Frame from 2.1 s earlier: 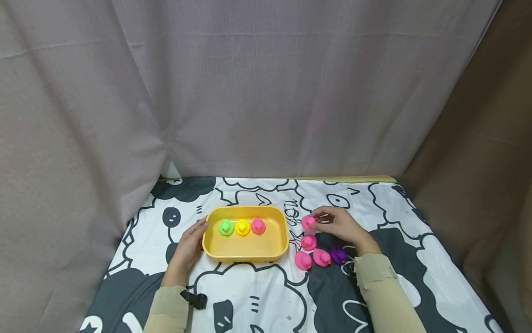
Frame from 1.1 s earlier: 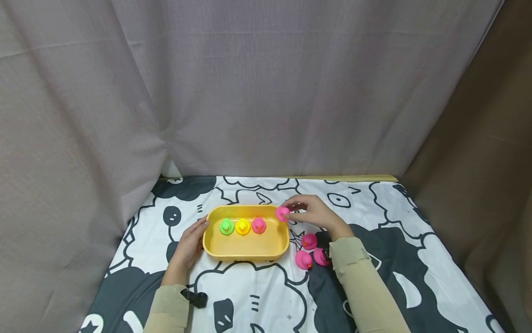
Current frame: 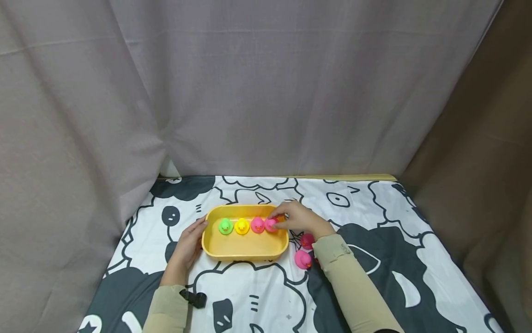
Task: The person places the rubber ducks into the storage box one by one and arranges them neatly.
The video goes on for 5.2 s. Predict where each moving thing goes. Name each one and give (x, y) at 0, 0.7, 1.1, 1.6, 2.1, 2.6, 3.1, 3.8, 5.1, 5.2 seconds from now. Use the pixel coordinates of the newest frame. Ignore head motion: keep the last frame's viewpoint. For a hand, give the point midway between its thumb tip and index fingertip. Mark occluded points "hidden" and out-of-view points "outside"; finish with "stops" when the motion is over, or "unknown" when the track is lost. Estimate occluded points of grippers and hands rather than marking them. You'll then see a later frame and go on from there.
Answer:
pink rubber duck: (319, 257) (319, 257) (319, 257) (319, 257) (329, 259) (335, 263) stops
right hand: (279, 223) (279, 220) (280, 218) (284, 216) (299, 213) (316, 218) (318, 234) (317, 238) stops

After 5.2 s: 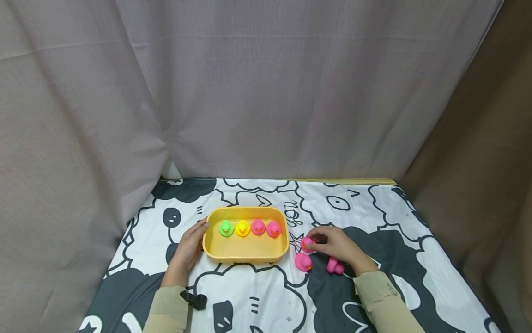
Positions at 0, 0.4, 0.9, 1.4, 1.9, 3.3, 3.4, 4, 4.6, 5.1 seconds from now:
pink rubber duck: (308, 245) (308, 244) (308, 243) (308, 239) (305, 230) (249, 230) (244, 233) (227, 246) stops
right hand: (314, 242) (315, 241) (316, 240) (317, 236) (314, 227) (258, 227) (253, 230) (235, 242) (234, 246) (234, 247)

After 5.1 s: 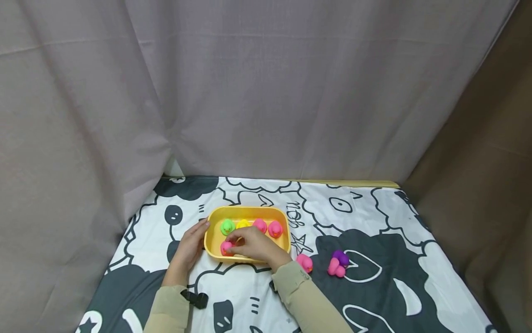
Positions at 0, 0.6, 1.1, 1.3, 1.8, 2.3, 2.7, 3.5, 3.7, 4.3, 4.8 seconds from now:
pink rubber duck: (336, 267) (336, 267) (336, 267) (336, 267) (336, 267) (336, 267) (336, 267) (336, 267) (335, 276) (335, 286) (335, 286)
right hand: (235, 247) (236, 247) (235, 245) (234, 243) (236, 238) (249, 233) (285, 229) (312, 258) stops

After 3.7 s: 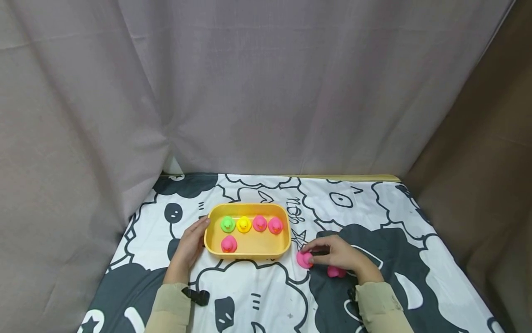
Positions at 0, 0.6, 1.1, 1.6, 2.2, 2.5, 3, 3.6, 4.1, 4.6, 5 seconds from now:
pink rubber duck: (304, 259) (303, 260) (303, 259) (305, 259) (305, 259) (305, 258) (308, 250) (302, 241) (293, 238) (268, 236) (252, 239)
pink rubber duck: (336, 272) (336, 281) (336, 281) (336, 281) (336, 281) (336, 281) (336, 281) (336, 281) (330, 279) (331, 282) (333, 284)
right hand: (314, 255) (314, 256) (314, 257) (314, 256) (314, 256) (315, 253) (318, 246) (313, 238) (303, 235) (278, 232) (261, 234)

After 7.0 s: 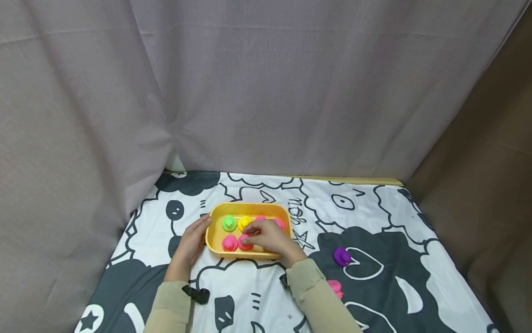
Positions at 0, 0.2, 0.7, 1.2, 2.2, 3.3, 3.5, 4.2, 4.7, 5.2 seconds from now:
right hand: (251, 237) (250, 237) (250, 238) (250, 236) (271, 227) (327, 231) (342, 234) (350, 254) stops

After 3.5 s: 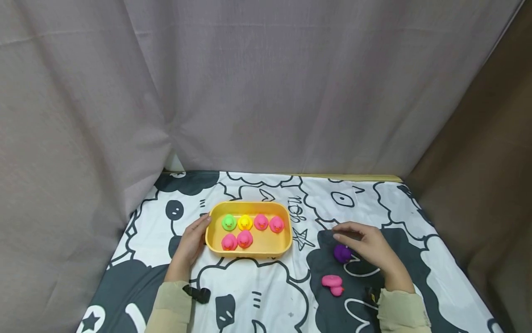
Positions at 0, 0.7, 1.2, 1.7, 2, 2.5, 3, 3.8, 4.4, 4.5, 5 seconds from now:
pink rubber duck: (333, 284) (333, 284) (333, 284) (333, 284) (333, 284) (333, 284) (333, 284) (324, 282) (318, 279) (317, 280) hidden
purple rubber duck: (343, 253) (342, 254) (342, 254) (341, 254) (341, 254) (338, 251) (327, 244) (292, 232) (273, 229) (270, 231) (262, 236)
right hand: (341, 232) (350, 252) (352, 252) (352, 252) (352, 252) (348, 249) (337, 241) (303, 231) (283, 227) (279, 228) (270, 231)

